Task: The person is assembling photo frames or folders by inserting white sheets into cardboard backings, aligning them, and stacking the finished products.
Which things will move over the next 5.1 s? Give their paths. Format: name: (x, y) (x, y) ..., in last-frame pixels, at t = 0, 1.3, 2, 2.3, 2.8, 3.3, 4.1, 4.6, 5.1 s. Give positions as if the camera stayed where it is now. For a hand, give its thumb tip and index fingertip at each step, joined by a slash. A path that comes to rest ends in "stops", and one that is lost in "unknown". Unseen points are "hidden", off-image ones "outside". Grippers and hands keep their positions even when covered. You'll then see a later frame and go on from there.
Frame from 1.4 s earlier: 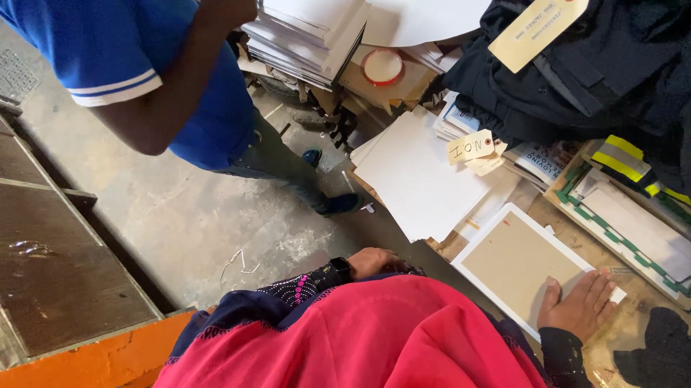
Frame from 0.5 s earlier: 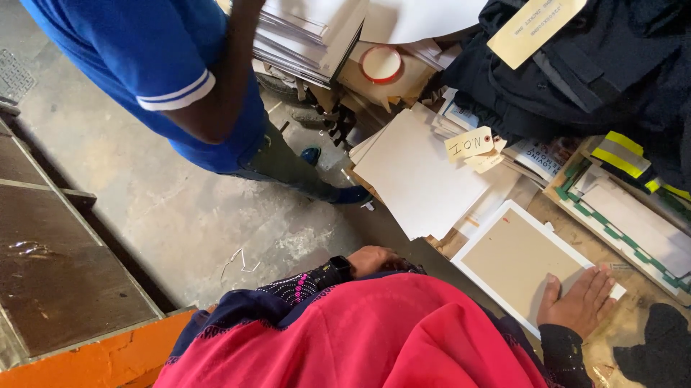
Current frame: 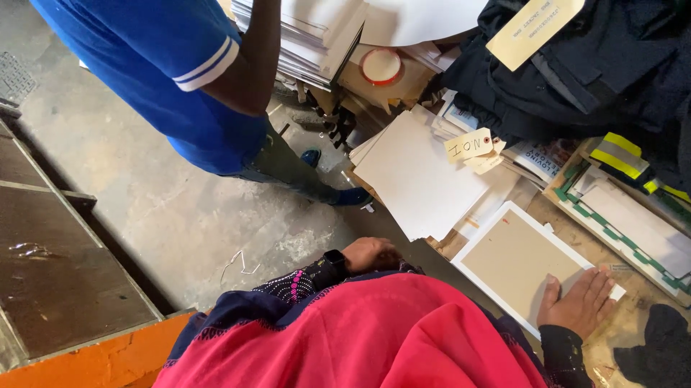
white-bordered cardboard backing: (529, 268) (529, 268) (529, 268) (529, 268) (542, 276) stops
left hand: (392, 263)/(401, 259) (386, 257)/(395, 248) (389, 224)/(397, 214) (405, 237)/(415, 226) (473, 267)/(483, 248) (465, 256)/(476, 234) (377, 115)/(389, 93) unknown
right hand: (555, 277)/(597, 268) (556, 277)/(600, 267) (548, 276)/(596, 266) (573, 293)/(627, 285) (569, 324)/(614, 320) (583, 334)/(627, 331) (588, 333)/(619, 321) (562, 310)/(580, 290) (556, 283)/(581, 266)

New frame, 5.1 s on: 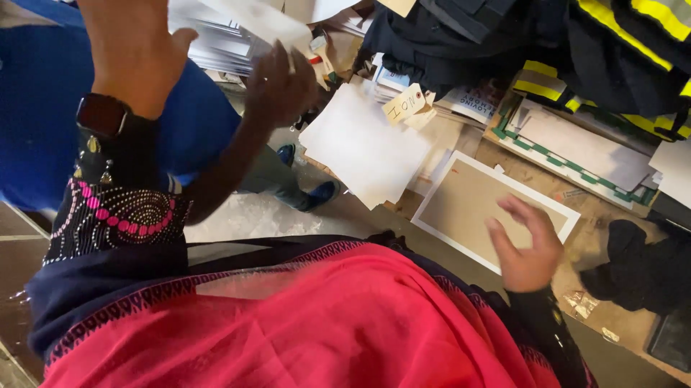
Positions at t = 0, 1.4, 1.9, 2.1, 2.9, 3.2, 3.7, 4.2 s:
glossy white sheet: (246, 17) (407, 151) (502, 231) (506, 224) (506, 216) (507, 216) (495, 216) (492, 217)
left hand: (223, 39)/(212, 6) (330, 100)/(332, 89) (448, 177)/(444, 171) (458, 170)/(451, 162) (460, 158)/(449, 156) (460, 159)/(450, 156) (456, 163)/(441, 155) (458, 162)/(441, 155)
right hand: (488, 220)/(506, 197) (528, 183)/(531, 180) (576, 246)/(581, 259) (575, 243)/(574, 254) (564, 234)/(568, 245) stops

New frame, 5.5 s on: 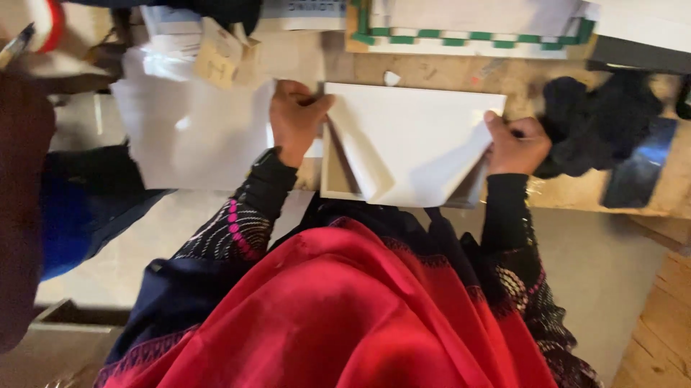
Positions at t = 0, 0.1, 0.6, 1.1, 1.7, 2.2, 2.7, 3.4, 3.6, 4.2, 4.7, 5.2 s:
glossy white sheet: (410, 142) (408, 142) (416, 147) (405, 145) (402, 154) stops
black cloth: (597, 123) (597, 123) (597, 123) (597, 123) (597, 123) (582, 124) (397, 122) (412, 111) (492, 118) (540, 120) (397, 161) (496, 170)
left hand: (330, 98)/(309, 94) (331, 99)/(309, 93) (339, 99)/(361, 86) (360, 143)/(382, 108) (345, 200)/(314, 142) (322, 194)/(298, 169) (324, 194)/(292, 166) (323, 196)/(295, 169) (324, 197)/(293, 170) (327, 197)/(299, 175) (325, 195)/(302, 174) (326, 195)/(305, 176)
right hand: (488, 116)/(502, 128) (490, 116)/(505, 127) (511, 128)/(521, 109) (408, 149)/(461, 120) (444, 185)/(518, 163) (579, 156)/(571, 139) (334, 159)/(316, 142) (355, 141)/(340, 115) (430, 129)/(429, 96) (538, 138)/(537, 116) (359, 184)/(355, 154) (470, 191)/(483, 164)

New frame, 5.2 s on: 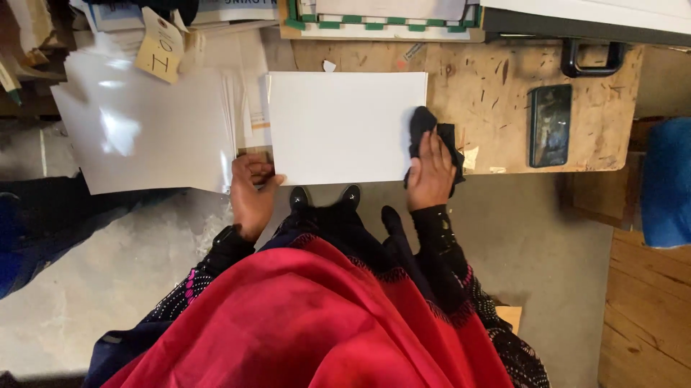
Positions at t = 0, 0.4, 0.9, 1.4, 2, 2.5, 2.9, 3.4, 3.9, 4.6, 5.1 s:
black cloth: (436, 145) (422, 110) (316, 94) (306, 57) (335, 124) (325, 88) (365, 157) (473, 157) (346, 180) (467, 179) (358, 132)
left hand: (280, 175)/(256, 157) (283, 174)/(260, 166) (275, 174)/(253, 164) (269, 176)/(253, 168) (269, 174)/(251, 163) (272, 175)/(252, 165) (273, 176)/(252, 167) (271, 177)/(256, 165) (271, 178)/(253, 161) (264, 179)/(256, 163) (293, 166)/(278, 128)
right hand: (414, 161)/(421, 136) (422, 133)/(419, 116) (275, 117)/(254, 96) (272, 49)/(254, 37) (283, 145)/(264, 128) (272, 115)/(256, 92) (330, 188)/(307, 173) (467, 182)/(451, 154) (313, 193)/(297, 177) (465, 194)/(467, 168) (310, 142)/(306, 108)

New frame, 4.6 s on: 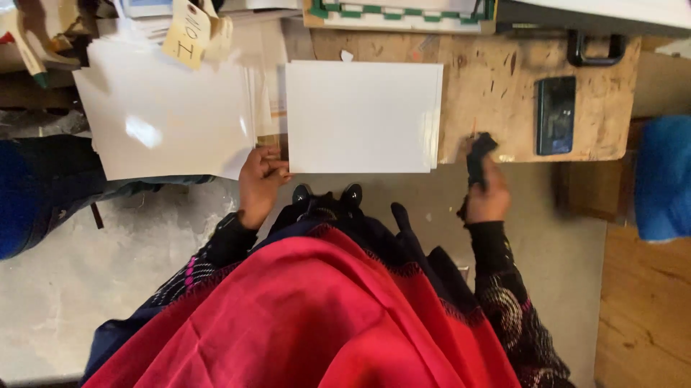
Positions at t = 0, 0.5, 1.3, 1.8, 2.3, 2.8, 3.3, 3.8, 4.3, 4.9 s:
black cloth: (478, 165) (376, 119) (444, 134) (456, 200) (383, 105) (354, 133) (393, 161) (441, 89) (452, 92) (400, 98)
left hand: (284, 166)/(276, 149) (313, 152)/(301, 114) (336, 173)/(305, 115) (342, 170)/(309, 108) (315, 163)/(281, 117) (292, 162)/(264, 112) (291, 183)/(296, 108) (302, 113)/(309, 76) (324, 105)/(310, 68) (287, 98)/(281, 47)
right hand: (477, 180)/(479, 154) (329, 129)/(325, 96) (418, 152)/(429, 125) (468, 186)/(472, 171) (319, 111)/(336, 66) (288, 148)/(274, 121) (351, 181)/(335, 173) (432, 132)/(430, 94) (407, 101)/(413, 65) (330, 130)/(337, 94)

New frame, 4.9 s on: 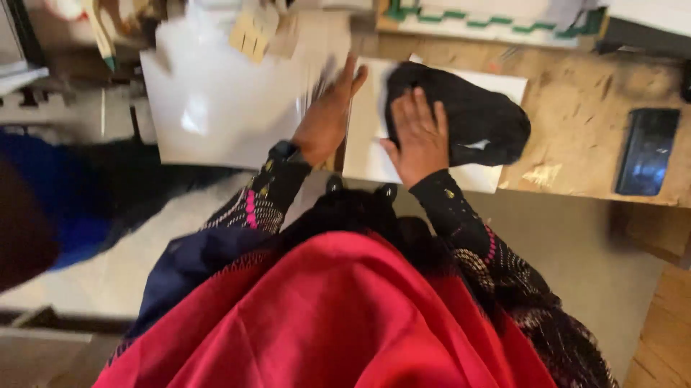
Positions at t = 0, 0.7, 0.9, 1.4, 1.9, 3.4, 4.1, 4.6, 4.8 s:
white-bordered cardboard backing: (430, 126) (430, 126) (430, 126) (430, 126) (430, 126) (462, 128) (417, 135) (247, 123) (165, 113)
glossy white sheet: (430, 126) (430, 126) (430, 126) (430, 126) (430, 126) (466, 130) (418, 139) (243, 130) (158, 121)
black cloth: (466, 116) (438, 115) (451, 150) (426, 151) (551, 146) (565, 127) stops
left hand: (345, 105)/(349, 53) (327, 115)/(354, 64) (362, 135)/(355, 65) (359, 170)/(364, 70) (360, 170)/(363, 76) (382, 134)/(354, 117) (382, 137)/(329, 98) (188, 231)/(192, 223) (244, 273)/(241, 271)
right hand: (383, 140)/(397, 103) (379, 158)/(368, 132) (421, 189)/(404, 178) (380, 158)/(376, 128) (499, 149)/(519, 118) (511, 155)/(582, 110) (460, 144)/(477, 107) (325, 130)/(322, 100) (238, 115)/(240, 84)

